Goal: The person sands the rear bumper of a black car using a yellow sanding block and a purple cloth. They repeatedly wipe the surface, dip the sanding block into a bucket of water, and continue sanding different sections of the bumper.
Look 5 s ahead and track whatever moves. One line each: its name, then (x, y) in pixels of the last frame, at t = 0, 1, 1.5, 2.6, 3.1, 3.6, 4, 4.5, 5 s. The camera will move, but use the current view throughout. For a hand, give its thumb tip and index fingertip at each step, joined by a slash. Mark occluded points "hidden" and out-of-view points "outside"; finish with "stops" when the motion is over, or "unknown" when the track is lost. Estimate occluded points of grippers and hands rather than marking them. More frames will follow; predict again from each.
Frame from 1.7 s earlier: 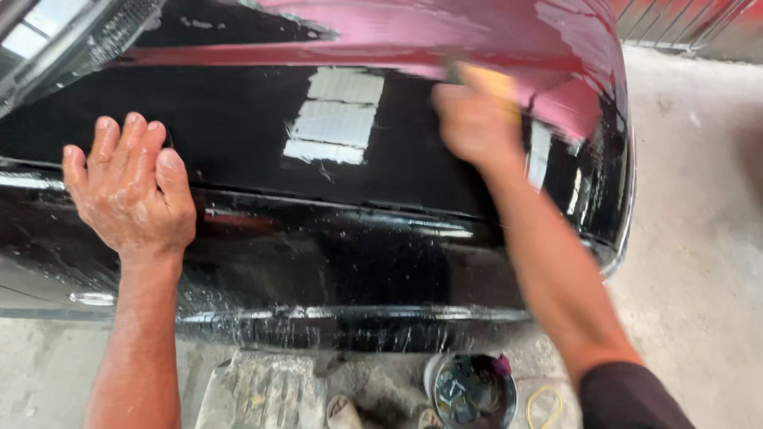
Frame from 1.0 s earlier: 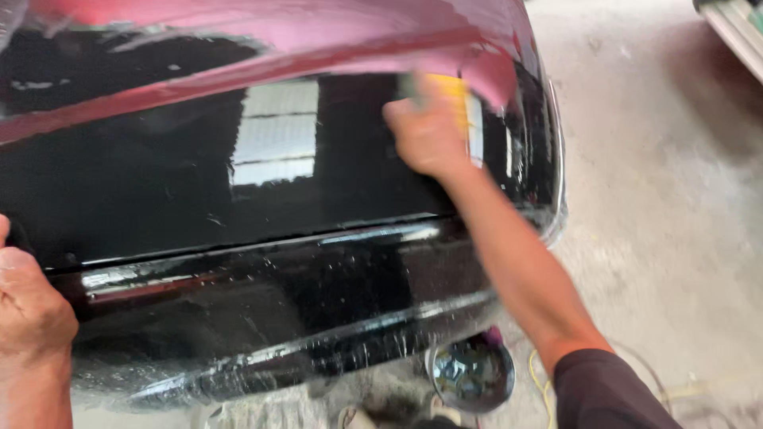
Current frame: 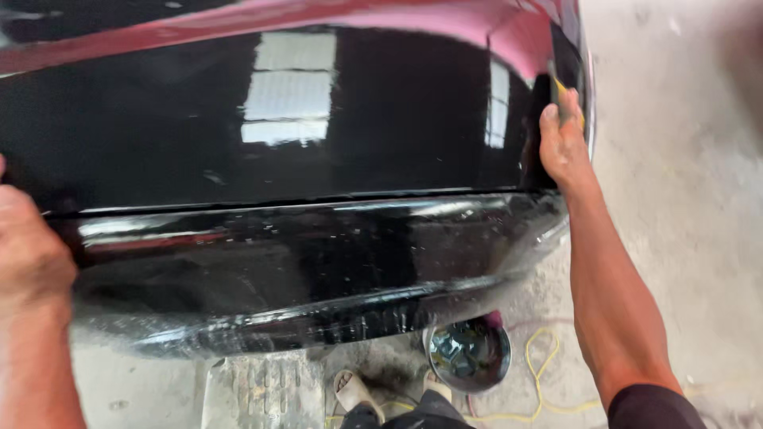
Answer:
yellow sanding block with grey sandpaper: (564, 95) (116, 63) (357, 4) outside outside outside outside outside outside
right hand: (533, 104)/(544, 72) (133, 111)/(121, 54) (355, 27)/outside (273, 9)/outside (140, 16)/(120, 3) (69, 0)/outside outside outside (86, 17)/outside

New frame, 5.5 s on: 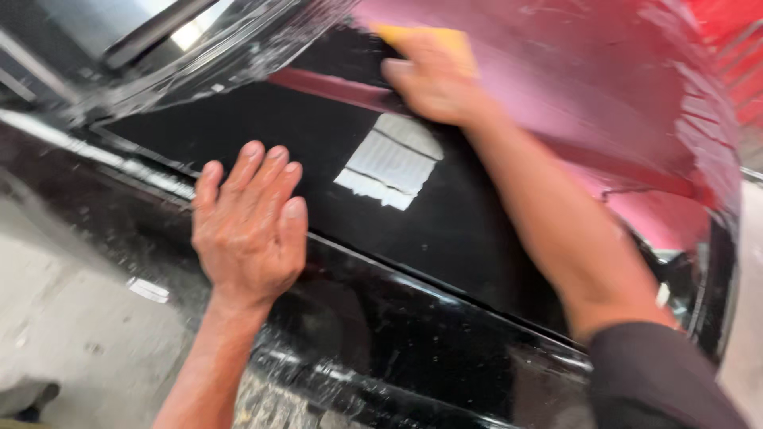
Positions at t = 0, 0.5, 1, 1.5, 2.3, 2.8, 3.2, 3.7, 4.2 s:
yellow sanding block with grey sandpaper: (432, 50) (609, 141) (730, 229) (641, 233) (660, 245) (740, 305) outside outside outside
left hand: (294, 197)/(294, 169) (274, 205)/(277, 178) (279, 203)/(275, 181) (267, 208)/(270, 181) (257, 196)/(266, 174) (273, 201)/(277, 176) (397, 219)/(353, 144) (694, 354)/(689, 277) outside
right hand: (415, 75)/(426, 40) (560, 145)/(559, 138) (693, 202)/(683, 196) (610, 241)/(611, 210) (600, 225)/(610, 199) (725, 291)/(711, 278) outside outside outside

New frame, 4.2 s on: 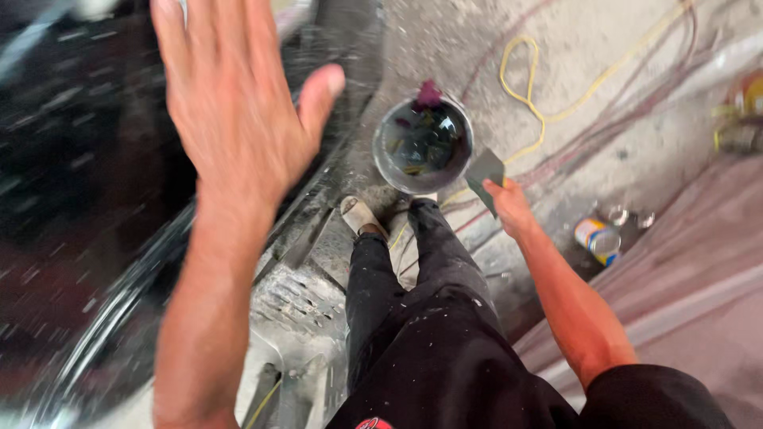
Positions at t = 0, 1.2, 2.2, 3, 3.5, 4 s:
yellow sanding block with grey sandpaper: (486, 179) (444, 190) (429, 151) (435, 158) (438, 163) (483, 43)
purple cloth: (428, 94) hidden (411, 162) (409, 158) (425, 191) (457, 115)
left hand: (330, 79)/(258, 17) (426, 127)/(418, 133) (403, 136)/(401, 136) (405, 138)/(401, 142) (422, 217)/(418, 214) (433, 224)/(418, 217)
right hand: (481, 176)/(476, 176) (445, 196)/(440, 197) (427, 157)/(427, 157) unknown

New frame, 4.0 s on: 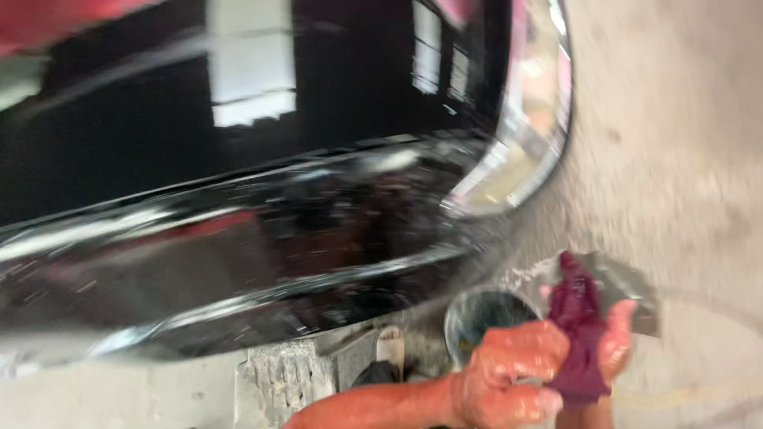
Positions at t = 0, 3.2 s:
yellow sanding block with grey sandpaper: (618, 292) (279, 53)
right hand: (630, 303)/(572, 271) (266, 106)/(282, 46)

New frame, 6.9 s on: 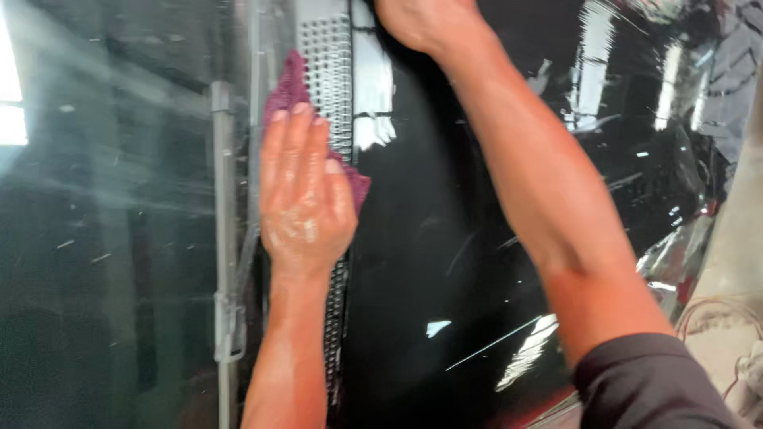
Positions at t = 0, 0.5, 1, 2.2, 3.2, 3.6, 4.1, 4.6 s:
yellow sanding block with grey sandpaper: hidden hidden (629, 44) (450, 110) (512, 180) (658, 171) (647, 183) (579, 150)
purple cloth: (308, 141) (304, 139) (300, 140) (304, 143) (295, 146) (304, 153) (303, 167) (308, 165)
left hand: (326, 159)/(318, 120) (321, 165)/(316, 126) (315, 170)/(312, 129) (322, 163)/(318, 126) (298, 168)/(305, 130) (316, 175)/(305, 142) (308, 181)/(308, 134) (307, 172)/(315, 137)

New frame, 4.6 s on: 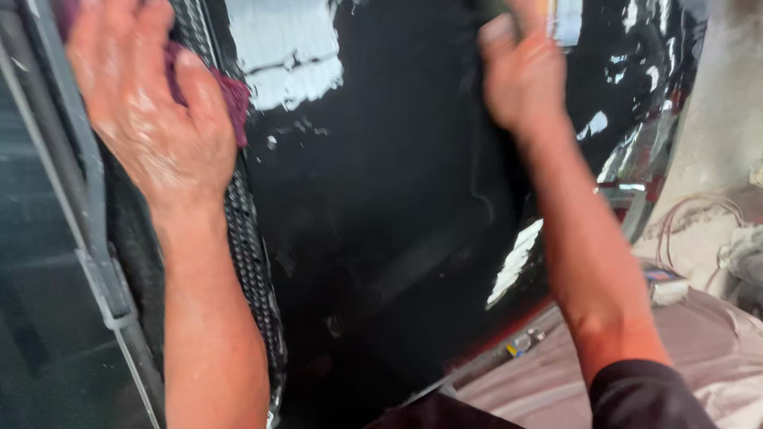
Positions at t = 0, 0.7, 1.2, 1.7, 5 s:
yellow sanding block with grey sandpaper: (525, 12) outside outside hidden hidden
purple cloth: (179, 72) (167, 59) (158, 44) (143, 17) outside
left hand: (184, 83)/(172, 28) (193, 63)/(166, 8) (206, 67)/(177, 18) (212, 66)/(178, 15) (223, 70)/(179, 13)
right hand: (484, 37)/(501, 23) (439, 63)/(446, 32) (422, 47)/outside outside unknown

